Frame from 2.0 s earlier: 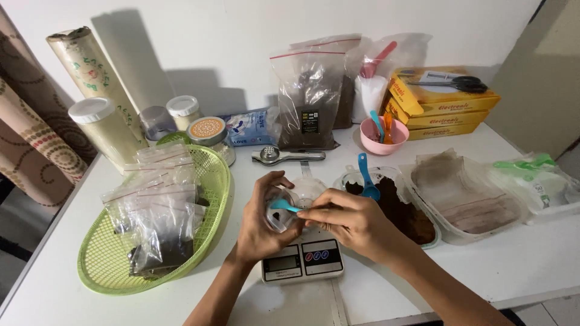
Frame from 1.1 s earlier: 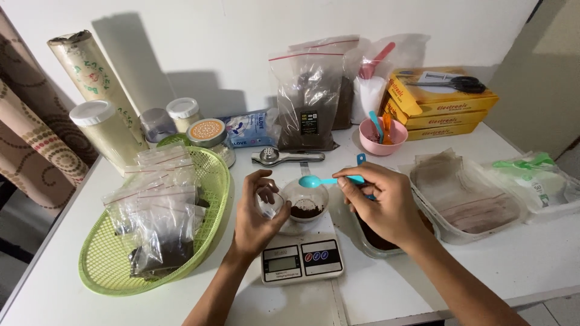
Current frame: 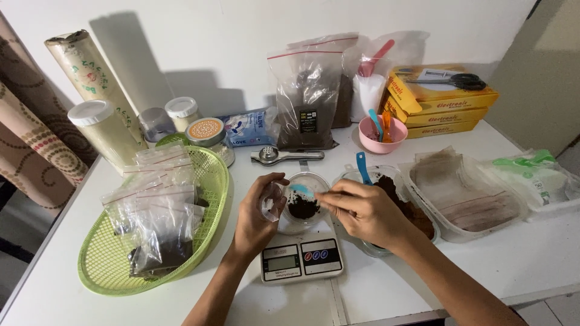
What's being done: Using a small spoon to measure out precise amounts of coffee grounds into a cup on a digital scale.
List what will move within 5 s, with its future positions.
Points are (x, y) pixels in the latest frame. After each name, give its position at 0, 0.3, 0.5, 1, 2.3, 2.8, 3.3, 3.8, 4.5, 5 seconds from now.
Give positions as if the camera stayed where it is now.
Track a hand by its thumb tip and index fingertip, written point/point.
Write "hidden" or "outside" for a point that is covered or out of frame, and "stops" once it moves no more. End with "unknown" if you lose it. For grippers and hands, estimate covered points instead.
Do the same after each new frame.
small turquoise spoon: (313, 194) (311, 206) (314, 198) (313, 201) (322, 194) (316, 206) (317, 195) (313, 193) (295, 200) (319, 188)
left hand: (282, 199)/(284, 175) (281, 198)/(283, 175) (283, 198)/(284, 175) (281, 198)/(281, 175) (286, 199)/(279, 176) (288, 199)/(277, 179) (289, 201)/(278, 177) (298, 213)/(272, 167) (291, 206)/(276, 176) (283, 200)/(269, 171)
right hand: (323, 202)/(317, 203) (322, 211)/(318, 215) (325, 206)/(320, 208) (326, 210)/(319, 211) (330, 203)/(325, 203) (325, 211)/(314, 206) (331, 197)/(324, 191) (329, 194)/(322, 189) (313, 217)/(307, 204) (331, 190)/(324, 187)

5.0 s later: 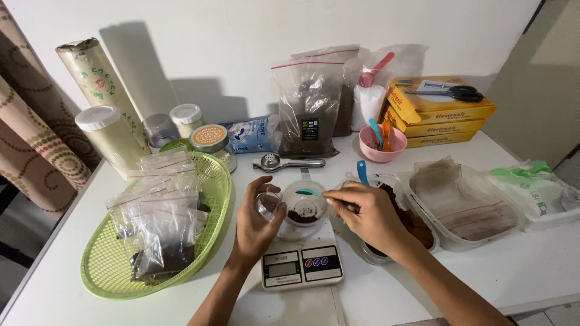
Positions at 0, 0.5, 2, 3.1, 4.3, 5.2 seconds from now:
small turquoise spoon: (320, 195) (316, 199) (312, 213) (327, 208) (324, 199) (312, 210)
small clear zip bag: (269, 205) (270, 207) (270, 209) (271, 209) (264, 204) (280, 215)
left hand: (283, 206)/(270, 177) (286, 203)/(280, 180) (285, 203)/(285, 186) (286, 203)/(284, 186) (284, 207)/(252, 176) (296, 220)/(279, 182)
right hand: (332, 197)/(324, 194) (323, 207)/(316, 207) (322, 225)/(312, 224) (332, 210)/(326, 209) (333, 197)/(327, 196) (324, 207)/(312, 207)

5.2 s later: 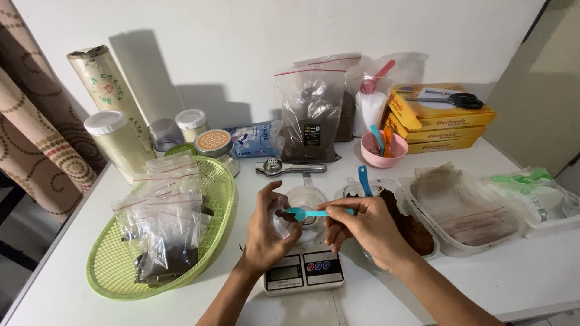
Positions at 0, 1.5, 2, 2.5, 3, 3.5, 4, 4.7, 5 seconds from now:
small turquoise spoon: (314, 214) (313, 208) (312, 218) (313, 210) (317, 210) (316, 218) (321, 227) (330, 204) (335, 198)
small clear zip bag: (282, 218) (272, 212) (274, 215) (277, 218) (278, 220) (277, 219) (274, 219) (268, 211) (260, 207)
left hand: (298, 224)/(281, 186) (286, 210)/(276, 184) (289, 210)/(288, 191) (291, 212)/(288, 195) (292, 213)/(290, 197) (292, 213)/(290, 195) (290, 212)/(287, 195) (285, 212)/(266, 178) (280, 212)/(245, 173)
right hand: (325, 211)/(314, 211) (320, 213)/(314, 212) (320, 225)/(315, 226) (327, 228)/(315, 212) (332, 225)/(321, 212) (331, 234)/(319, 221) (326, 230)/(318, 220) (342, 206)/(333, 202) (350, 199)/(343, 195)

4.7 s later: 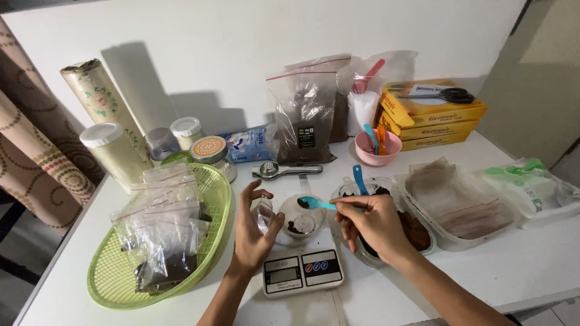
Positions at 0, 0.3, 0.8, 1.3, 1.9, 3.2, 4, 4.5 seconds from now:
small turquoise spoon: (325, 206) (330, 199) (306, 216) (295, 234) (325, 207) (310, 223) (310, 218) (319, 225)
small clear zip bag: (265, 216) (257, 212) (272, 223) (277, 230) (269, 215) (271, 220) stops
left hand: (281, 215)/(262, 182) (277, 215)/(241, 178) (290, 225)/(267, 184) (294, 232)/(276, 191) (284, 217)/(271, 189) (287, 215)/(285, 196) stops
right hand: (337, 207)/(328, 203) (345, 200)/(338, 196) (316, 218)/(307, 214) (300, 244)/(295, 235) (327, 214)/(323, 204) (318, 237)/(310, 224) (321, 231)/(313, 221) (320, 229)/(315, 219)

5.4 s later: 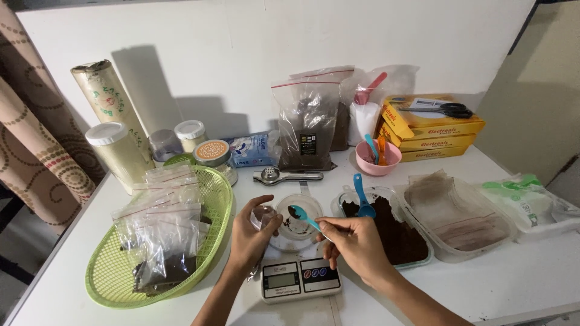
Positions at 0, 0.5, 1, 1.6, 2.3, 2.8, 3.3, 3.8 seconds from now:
small turquoise spoon: (312, 222) (317, 209) (304, 225) (293, 238) (402, 215) (399, 230) (410, 228) (410, 228)
small clear zip bag: (263, 223) (266, 216) (275, 226) (284, 235) (265, 217) (282, 221) (314, 248) (332, 240)
clear plastic measuring cup: (297, 217) (297, 217) (297, 217) (297, 217) (297, 217) (333, 222) (372, 211) (376, 196)
left hand: (280, 217)/(275, 198) (283, 218)/(268, 189) (294, 227)/(275, 186) (299, 239)/(290, 199) (281, 216)/(269, 194) (302, 221)/(299, 204) (332, 214)/(333, 204) (342, 207)/(340, 203)
right hand: (320, 227)/(312, 218) (328, 218)/(321, 208) (317, 229)/(308, 224) (305, 252)/(299, 239) (401, 206)/(404, 219) (401, 216)/(422, 219) (407, 202)/(412, 205) (390, 209)/(393, 209)

